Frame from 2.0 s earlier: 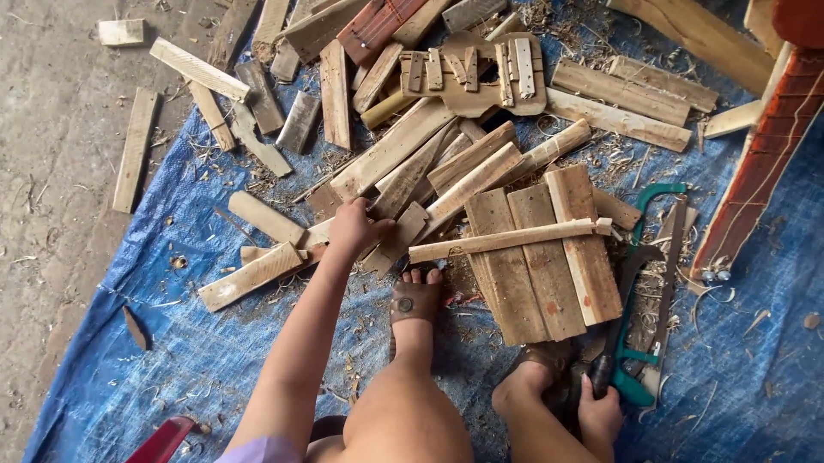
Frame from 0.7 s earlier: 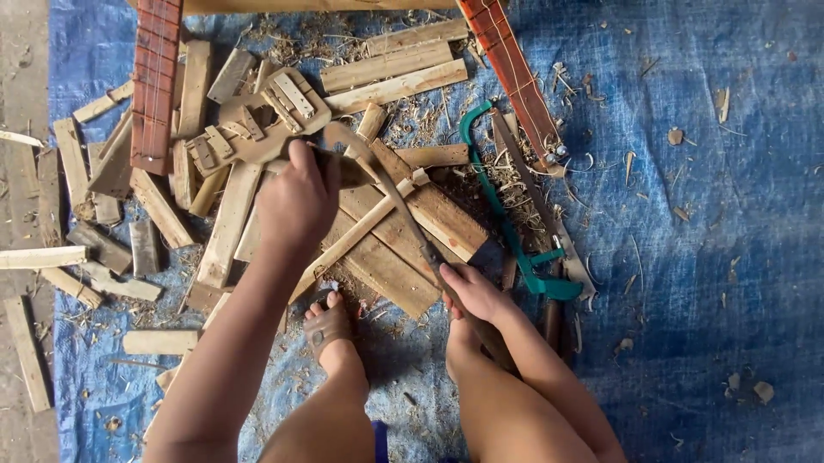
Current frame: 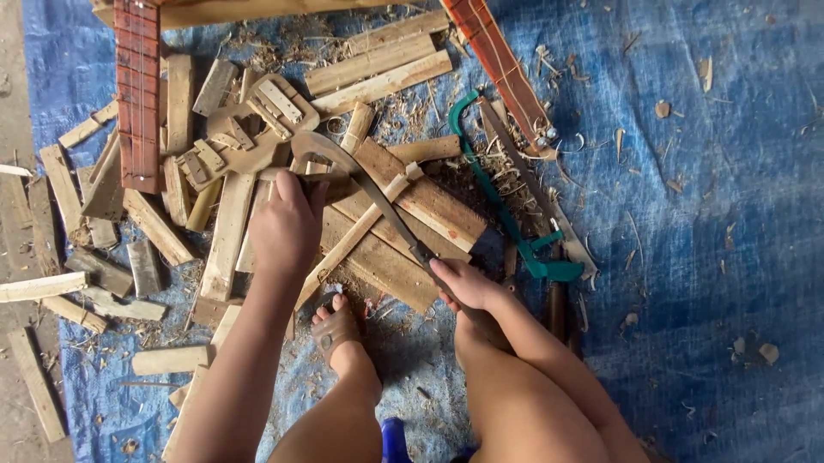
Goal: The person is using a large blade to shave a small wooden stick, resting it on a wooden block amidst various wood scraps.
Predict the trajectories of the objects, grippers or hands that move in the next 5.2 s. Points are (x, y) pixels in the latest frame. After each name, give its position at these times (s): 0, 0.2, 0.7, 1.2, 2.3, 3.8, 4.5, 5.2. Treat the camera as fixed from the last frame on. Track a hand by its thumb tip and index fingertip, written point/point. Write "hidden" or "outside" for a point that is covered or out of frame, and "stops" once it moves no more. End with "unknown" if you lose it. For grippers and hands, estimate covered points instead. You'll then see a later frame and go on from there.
long curved blade with dark handle: (418, 248) (418, 247) (418, 253) (422, 242) (438, 226) (438, 217) (439, 244) (429, 239)
small dark wooden stick: (322, 184) (322, 186) (326, 185) (332, 163) (378, 140) (389, 131) (381, 148) (373, 167)
left hand: (327, 182)/(295, 192) (335, 190)/(299, 196) (331, 185)/(293, 194) (338, 163)/(300, 160) (381, 133)/(353, 125) (395, 127)/(367, 110) (395, 159)/(366, 149) (376, 156)/(350, 158)
right hand: (431, 261)/(434, 284) (428, 261)/(435, 284) (433, 268)/(439, 290) (436, 260)/(444, 286) (450, 244)/(448, 267) (448, 225)/(448, 257) (458, 263)/(453, 296) (442, 259)/(439, 283)

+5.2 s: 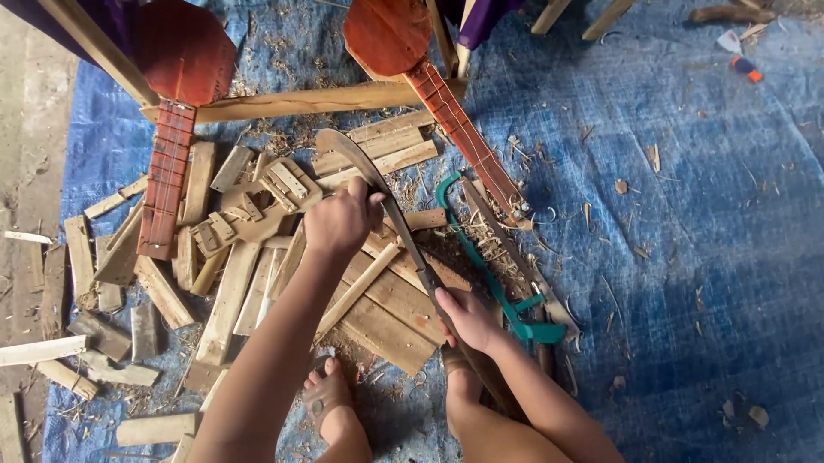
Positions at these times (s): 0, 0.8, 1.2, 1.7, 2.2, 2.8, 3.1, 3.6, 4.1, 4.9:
long curved blade with dark handle: (425, 273) (423, 277) (427, 278) (430, 281) (427, 281) (432, 285) (433, 287) (435, 290) (434, 291) (416, 272)
left hand: (378, 196)/(355, 199) (371, 195)/(343, 198) (366, 190)/(341, 193) (369, 190)/(341, 194) (372, 187)/(346, 193) (369, 183)/(342, 188) (362, 183)/(337, 190) (370, 186)/(343, 193) (370, 182)/(343, 190) (343, 174)/(327, 188)
right hand: (437, 291)/(435, 315) (434, 294)/(434, 317) (437, 297)/(444, 326) (440, 297)/(442, 323) (438, 295)/(440, 322) (441, 300)/(443, 325) (444, 304)/(444, 327) (445, 303)/(445, 330) (444, 305)/(445, 332) (420, 283)/(424, 308)

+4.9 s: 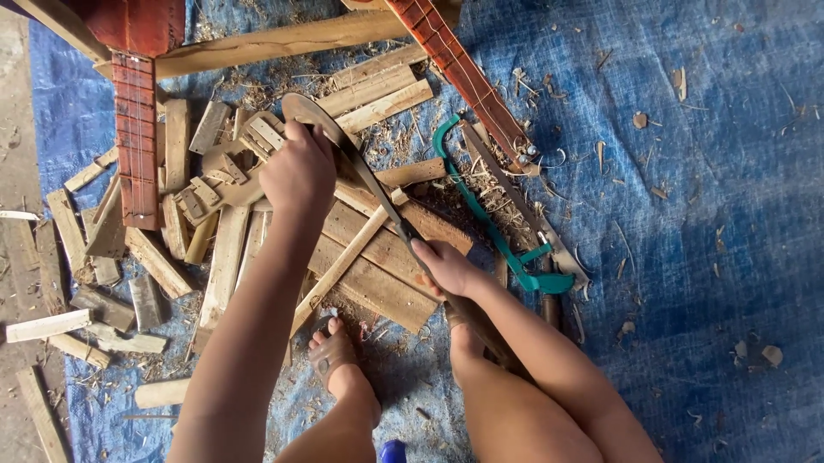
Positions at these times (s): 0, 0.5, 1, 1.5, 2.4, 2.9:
long curved blade with dark handle: (408, 233) (411, 236) (412, 232) (411, 228) (424, 239) (431, 245)
small dark wooden stick: (341, 159) (337, 160) (349, 163) (353, 161) (362, 165) (353, 167)
left hand: (318, 129)/(302, 146) (315, 126)/(298, 143) (329, 124)/(309, 139) (335, 123)/(316, 138) (354, 126)/(331, 134) (343, 127)/(335, 110)
right hand: (412, 244)/(418, 269) (419, 250)/(424, 273) (418, 245)/(425, 270) (418, 241)/(424, 265) (430, 253)/(435, 279) (440, 259)/(444, 281)

